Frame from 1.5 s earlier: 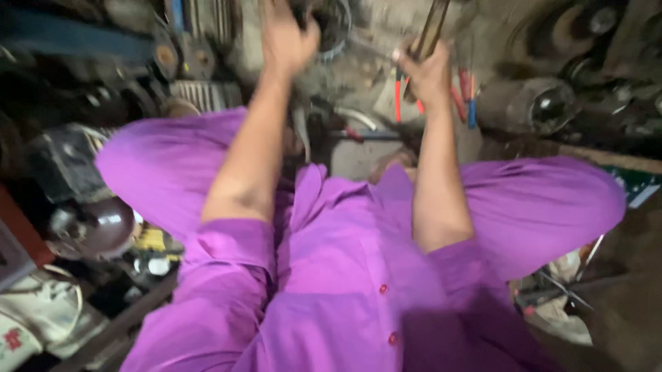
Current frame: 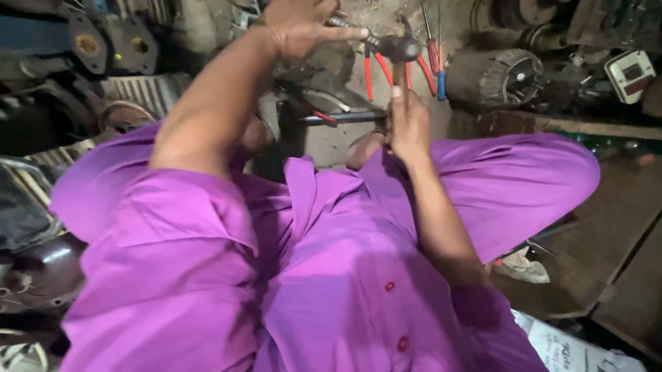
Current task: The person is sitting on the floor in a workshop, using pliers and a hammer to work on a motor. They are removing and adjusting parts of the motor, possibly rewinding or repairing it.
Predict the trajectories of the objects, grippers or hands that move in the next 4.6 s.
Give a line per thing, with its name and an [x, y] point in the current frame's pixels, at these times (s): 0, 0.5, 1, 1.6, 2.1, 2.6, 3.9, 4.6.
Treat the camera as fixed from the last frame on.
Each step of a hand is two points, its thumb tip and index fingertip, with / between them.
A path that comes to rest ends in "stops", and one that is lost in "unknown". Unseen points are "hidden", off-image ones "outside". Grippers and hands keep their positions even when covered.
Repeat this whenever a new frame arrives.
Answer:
ball-peen hammer: [399, 74] [406, 64] [418, 53] [535, 38] [413, 14] [408, 33] stops
ribbed steel rod chisel: [350, 28] [359, 33] [354, 16] [348, 2] outside outside [385, 67] [372, 72]
round motor stator with copper windings: hidden hidden hidden outside outside outside hidden [293, 5]
left hand: [316, 43]/[363, 30] [320, 45]/[368, 31] [323, 41]/[366, 14] [315, 24]/[354, 5] [321, 22]/outside outside unknown
right hand: [402, 87]/[398, 103] [407, 83]/[399, 102] [422, 71]/[407, 82] [490, 65]/[463, 65] [395, 25]/[399, 40] [339, 55]/[357, 4] [396, 69]/[405, 59] [306, 110]/[312, 99]

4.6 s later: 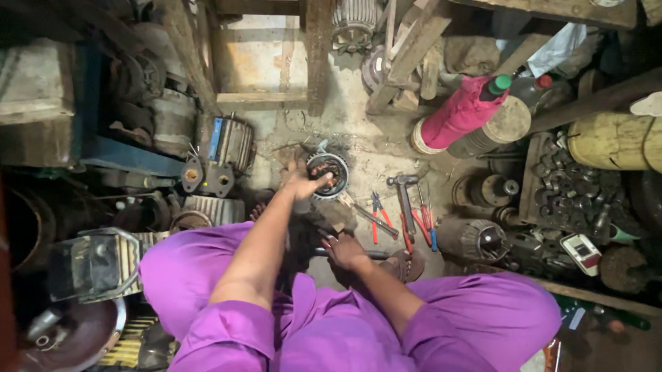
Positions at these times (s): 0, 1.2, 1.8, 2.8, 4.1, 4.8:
pliers with red and white handles: [327, 235] [349, 222] [349, 219] [363, 199] [349, 219] [366, 215]
round motor stator with copper windings: [327, 175] [324, 177] [325, 179] [327, 182] [325, 198] [335, 182]
left hand: [332, 178]/[301, 154] [327, 181]/[296, 152] [328, 186]/[296, 158] [291, 148]/[282, 159] [306, 152]/[293, 159] [306, 139]/[285, 148]
right hand: [323, 246]/[329, 238] [355, 231]/[340, 223] [354, 223]/[341, 223] [371, 217]/[352, 197] [339, 231]/[348, 204] [370, 243]/[366, 217]

